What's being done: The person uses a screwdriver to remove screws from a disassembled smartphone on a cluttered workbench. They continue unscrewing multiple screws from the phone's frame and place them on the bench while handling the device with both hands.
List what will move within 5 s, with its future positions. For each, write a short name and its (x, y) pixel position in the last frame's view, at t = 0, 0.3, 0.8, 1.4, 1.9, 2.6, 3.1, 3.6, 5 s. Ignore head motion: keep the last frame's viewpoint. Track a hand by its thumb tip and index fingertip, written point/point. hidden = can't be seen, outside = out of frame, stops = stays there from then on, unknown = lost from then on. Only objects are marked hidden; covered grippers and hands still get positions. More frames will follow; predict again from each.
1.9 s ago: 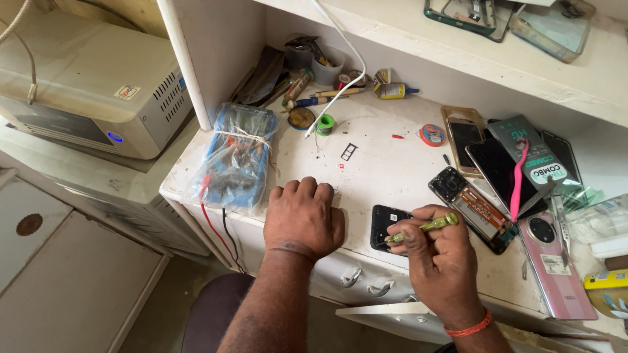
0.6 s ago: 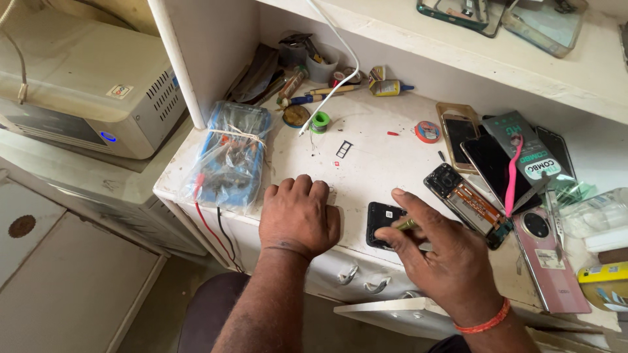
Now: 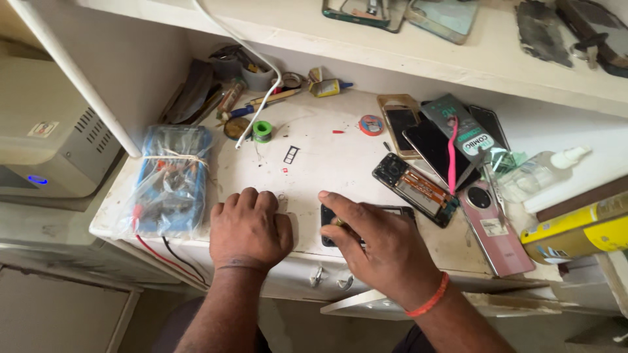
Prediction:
small green-gold screwdriver: (337, 223) (341, 216) (341, 227) (336, 223) (470, 202) (424, 246) (422, 247) (425, 234) (430, 241)
right hand: (325, 231)/(325, 191) (325, 225)/(330, 189) (327, 232)/(329, 189) (328, 227)/(325, 198) (459, 193)/(464, 177) (416, 249)/(415, 240) (413, 247)/(412, 238) (418, 239)/(415, 231) (426, 246)/(415, 231)

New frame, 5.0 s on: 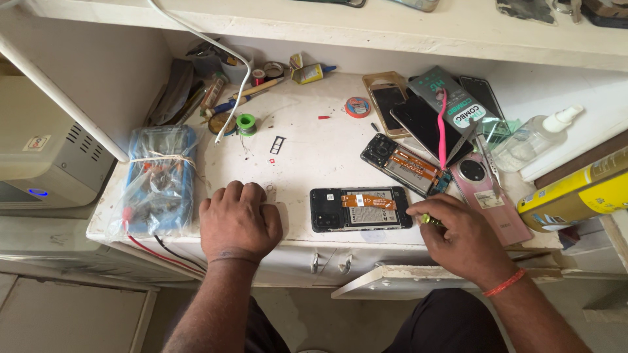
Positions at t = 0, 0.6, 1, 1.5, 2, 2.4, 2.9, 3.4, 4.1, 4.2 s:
small green-gold screwdriver: (427, 220) (425, 221) (419, 218) (355, 204) (326, 199) (328, 203) (331, 203) (327, 206) (330, 197) (329, 199)
right hand: (424, 225)/(411, 211) (410, 224)/(411, 214) (412, 223)/(414, 215) (350, 211)/(351, 205) (326, 208)/(322, 205) (329, 212)/(319, 208) (328, 212)/(318, 209) (331, 212)/(320, 208) (321, 211)/(320, 204) (324, 212)/(318, 207)

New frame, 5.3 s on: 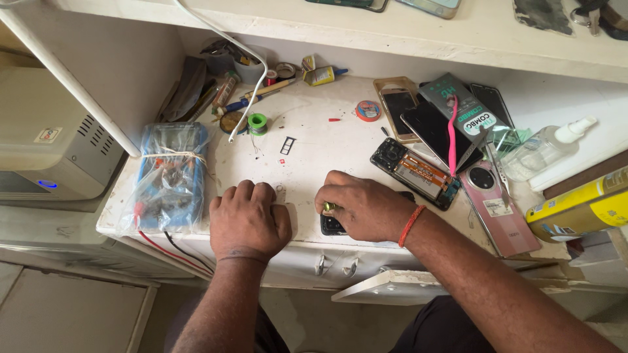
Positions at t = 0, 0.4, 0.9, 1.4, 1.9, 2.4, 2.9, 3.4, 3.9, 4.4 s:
small green-gold screwdriver: (329, 207) (332, 208) (350, 189) (351, 190) (345, 191) (341, 190) (340, 191) (330, 192) (331, 194) (324, 195)
right hand: (330, 215)/(323, 212) (333, 217)/(325, 213) (344, 191)/(335, 186) (344, 184)/(343, 174) (334, 186)/(337, 181) (328, 188)/(334, 182) (315, 201)/(327, 146) (315, 202)/(307, 165) (323, 203)/(308, 166) (318, 202)/(307, 172)

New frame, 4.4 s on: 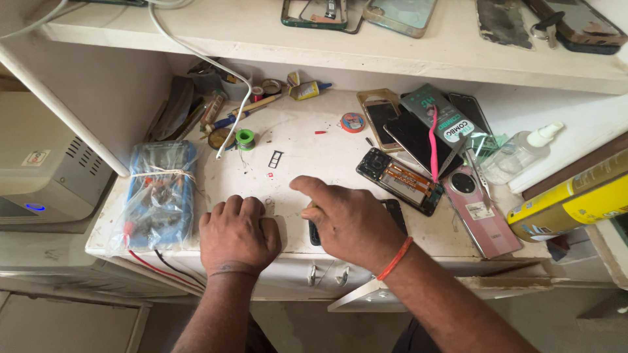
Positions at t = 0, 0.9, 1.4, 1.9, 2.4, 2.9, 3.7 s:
small green-gold screwdriver: (313, 206) (321, 200) (325, 200) (466, 200) (413, 226) (411, 226) (371, 195)
right hand: (307, 213)/(295, 184) (315, 210)/(306, 180) (323, 206)/(324, 170) (464, 192)/(488, 163) (401, 231)/(400, 224) (401, 229)/(404, 219) (362, 206)/(364, 203)

